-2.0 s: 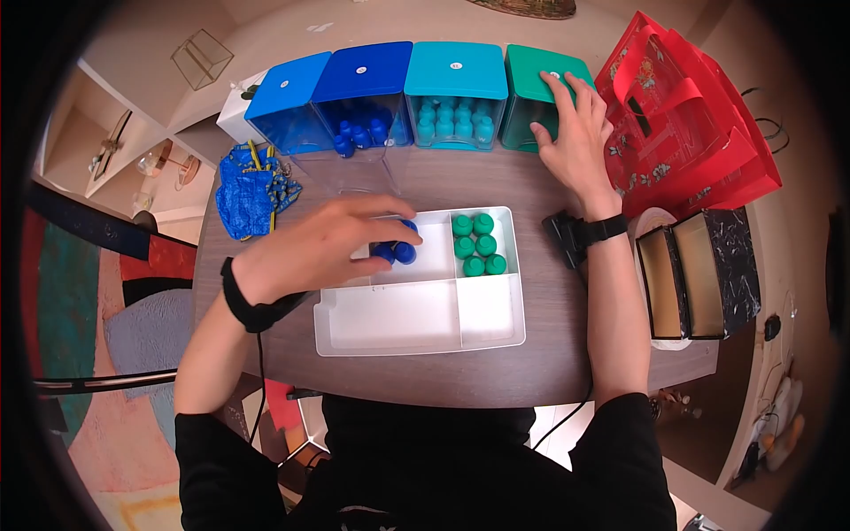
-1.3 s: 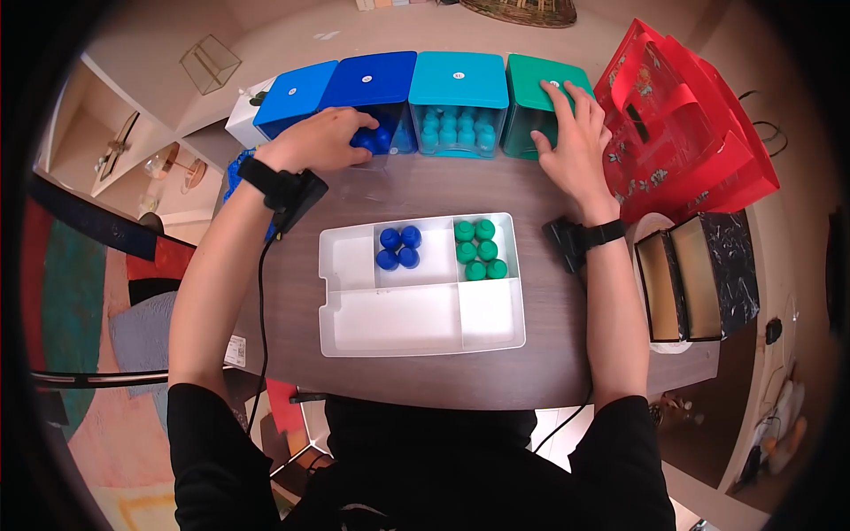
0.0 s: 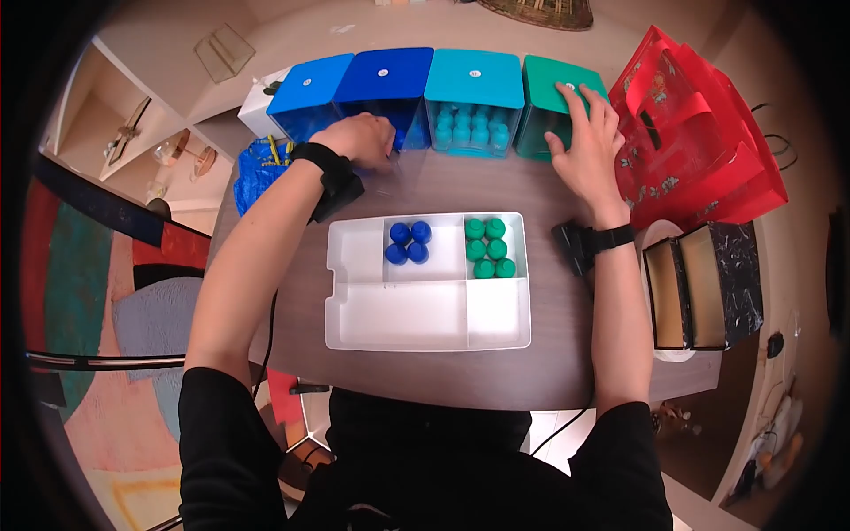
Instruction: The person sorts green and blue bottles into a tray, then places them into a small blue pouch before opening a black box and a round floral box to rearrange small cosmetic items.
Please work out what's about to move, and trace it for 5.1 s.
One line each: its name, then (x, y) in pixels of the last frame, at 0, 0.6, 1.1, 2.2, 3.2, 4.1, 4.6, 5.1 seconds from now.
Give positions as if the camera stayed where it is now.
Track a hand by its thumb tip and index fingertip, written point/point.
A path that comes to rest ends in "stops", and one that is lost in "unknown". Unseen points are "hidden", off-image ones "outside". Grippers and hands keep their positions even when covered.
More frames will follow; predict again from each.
small blue bottle: hidden hidden (373, 137) (423, 267) (434, 269) stops
small blue bottle: hidden hidden (383, 145) (423, 242) (440, 248) stops
small blue bottle: hidden hidden (362, 129) hidden hidden (445, 233) (451, 227) hidden
left hand: (383, 166)/(382, 151) (371, 171)/(386, 154) (368, 153)/(386, 132) (406, 275)/(423, 266) (416, 280)/(434, 270) (427, 263)/(449, 256) (446, 243)/(464, 226) (434, 254)/(451, 237)

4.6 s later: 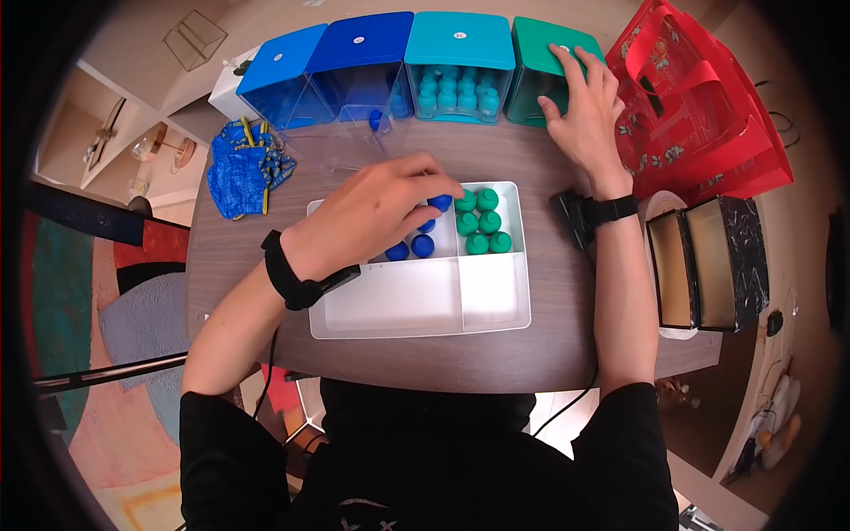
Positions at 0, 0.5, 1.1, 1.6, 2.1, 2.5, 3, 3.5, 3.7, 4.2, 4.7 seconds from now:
small blue bottle: (426, 224) (427, 220) (422, 217) hidden hidden hidden (401, 227) stops
small blue bottle: (440, 200) hidden hidden hidden (427, 215) (423, 205) stops
small blue bottle: (375, 121) (375, 121) (375, 121) (375, 121) (375, 121) (375, 121) (382, 115) (387, 111) (390, 109) (387, 102) (412, 155)
small blue bottle: hidden hidden hidden hidden hidden hidden hidden hidden hidden (372, 114) (380, 174)
left hand: (435, 218)/(453, 198) (422, 231)/(440, 212) (409, 256)/(416, 245) (423, 238)/(438, 224) (423, 226)/(433, 211) (413, 246)/(436, 230) (396, 177)/(412, 156) (386, 122)/(385, 88) (391, 130)/(395, 108) (380, 112)/(386, 95) (406, 174)/(420, 136)

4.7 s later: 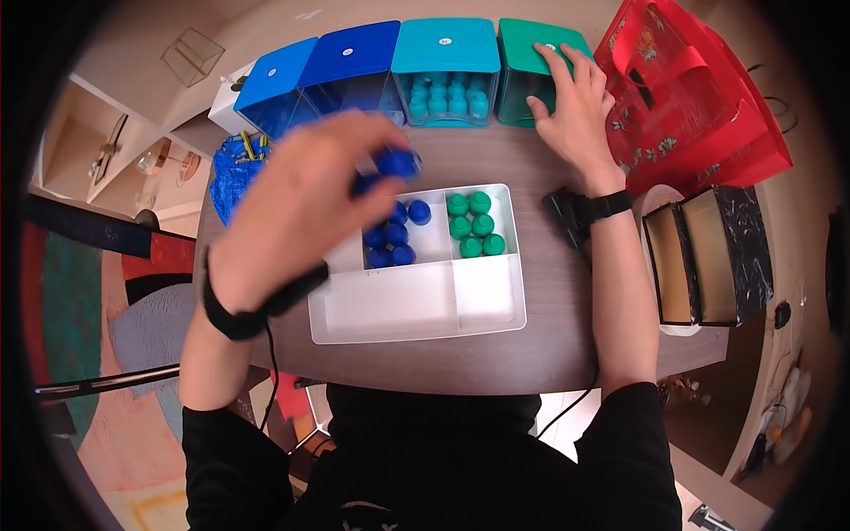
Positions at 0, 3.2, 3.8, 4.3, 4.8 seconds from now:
small blue bottle: (397, 163) (434, 239) (434, 244) (430, 252) (430, 252)
small blue bottle: (365, 183) hidden hidden (438, 229) (436, 230)
left hand: (391, 182)/(402, 145) (428, 251)/(432, 225) (424, 257)/(438, 236) (431, 263)/(447, 222) (432, 261)/(437, 223)

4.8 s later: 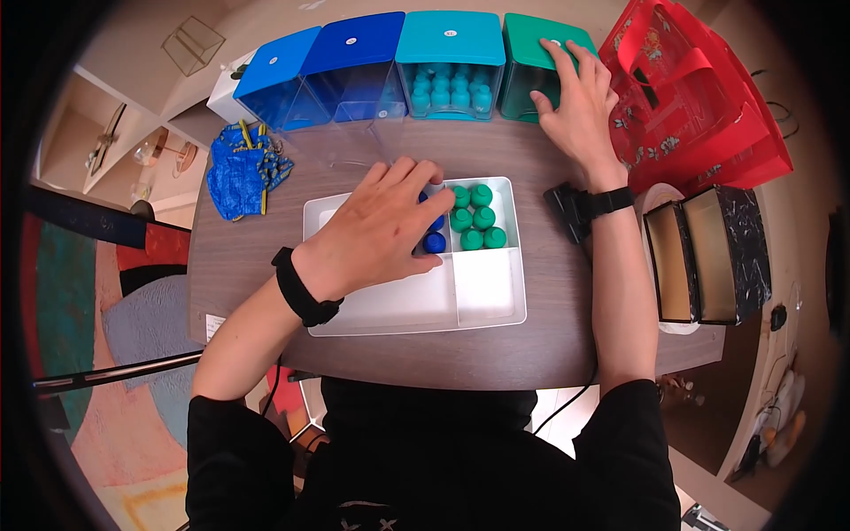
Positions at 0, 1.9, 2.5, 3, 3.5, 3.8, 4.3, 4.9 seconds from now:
clear plastic drawer: (357, 134) (363, 136) (358, 123) (367, 92) stops
small blue bottle: (436, 222) (418, 221) stops
left hand: (431, 253)/(437, 214) (365, 125)/(371, 112) (334, 151)/(362, 41) (351, 84)/(354, 39) (261, 131)/(266, 117) (295, 156)/(307, 150) (313, 194)/(327, 173) (331, 198)/(334, 186)

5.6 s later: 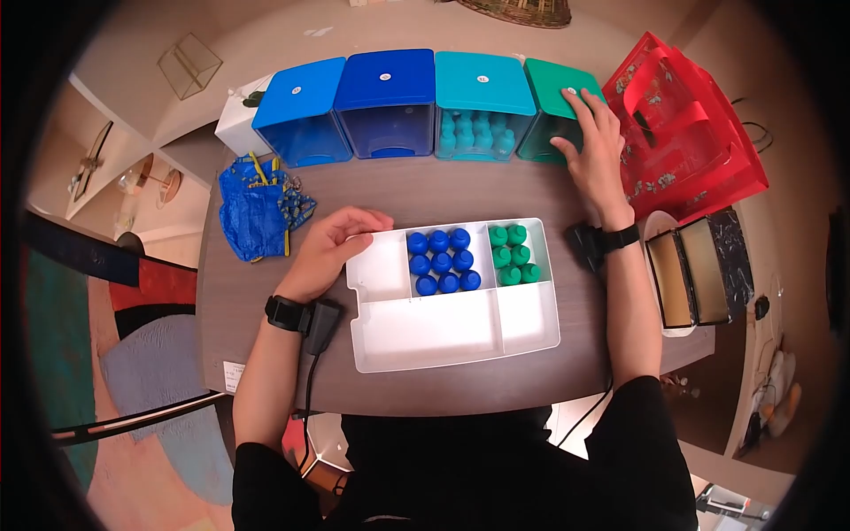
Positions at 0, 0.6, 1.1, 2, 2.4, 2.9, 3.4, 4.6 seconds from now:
white compartment tray: (454, 295) (455, 292) (455, 295) (453, 295) (454, 295) (454, 295) hidden (440, 311)
teal box shell: (482, 92) (482, 92) (480, 93) (485, 93) (486, 92) (489, 100) (489, 103) (490, 109)
clear plastic drawer: (478, 134) (478, 134) (478, 134) (480, 131) (487, 130) (491, 147) (496, 161) (527, 189)
bunch of small teal bottles: (477, 134) (477, 134) (477, 134) (471, 135) (477, 134) (482, 152) (486, 163) (518, 191)
right hand: (558, 139)/(566, 94) (508, 164)/(481, 99) (492, 150)/(448, 99) (504, 146)/(462, 92) (509, 144)/(477, 87) (508, 145)/(492, 122) (504, 179)/(513, 155) (542, 232)/(559, 227)

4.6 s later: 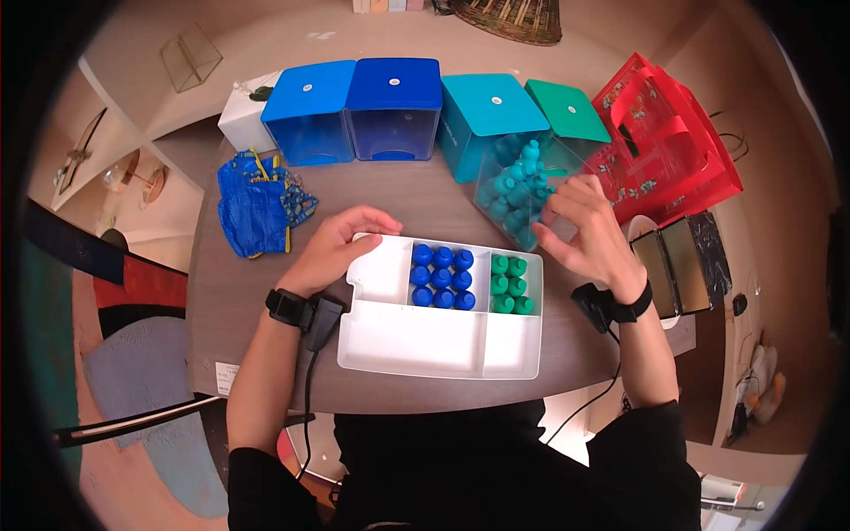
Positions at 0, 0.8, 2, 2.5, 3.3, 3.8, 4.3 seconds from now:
white compartment tray: (442, 308) (447, 287) (397, 287) stops
clear plastic drawer: (526, 192) (569, 325) (458, 339) (452, 329) (465, 310) (463, 306) (464, 303)
bunch of small teal bottles: (517, 195) (566, 332) (461, 348) (455, 332) (464, 322) (456, 319) (453, 316)
left hand: (380, 238)/(392, 227) (375, 232)/(383, 230) (390, 261)/(462, 257) (407, 266)/(449, 273) (408, 264)/(446, 268) (406, 264)/(442, 260) (408, 259)/(434, 240)
right hand: (542, 231)/(557, 226) (619, 353)/(649, 341) (408, 272)/(439, 283) (404, 260)/(443, 268) (416, 238)/(450, 248) (411, 226)/(445, 238) (410, 217)/(439, 236)

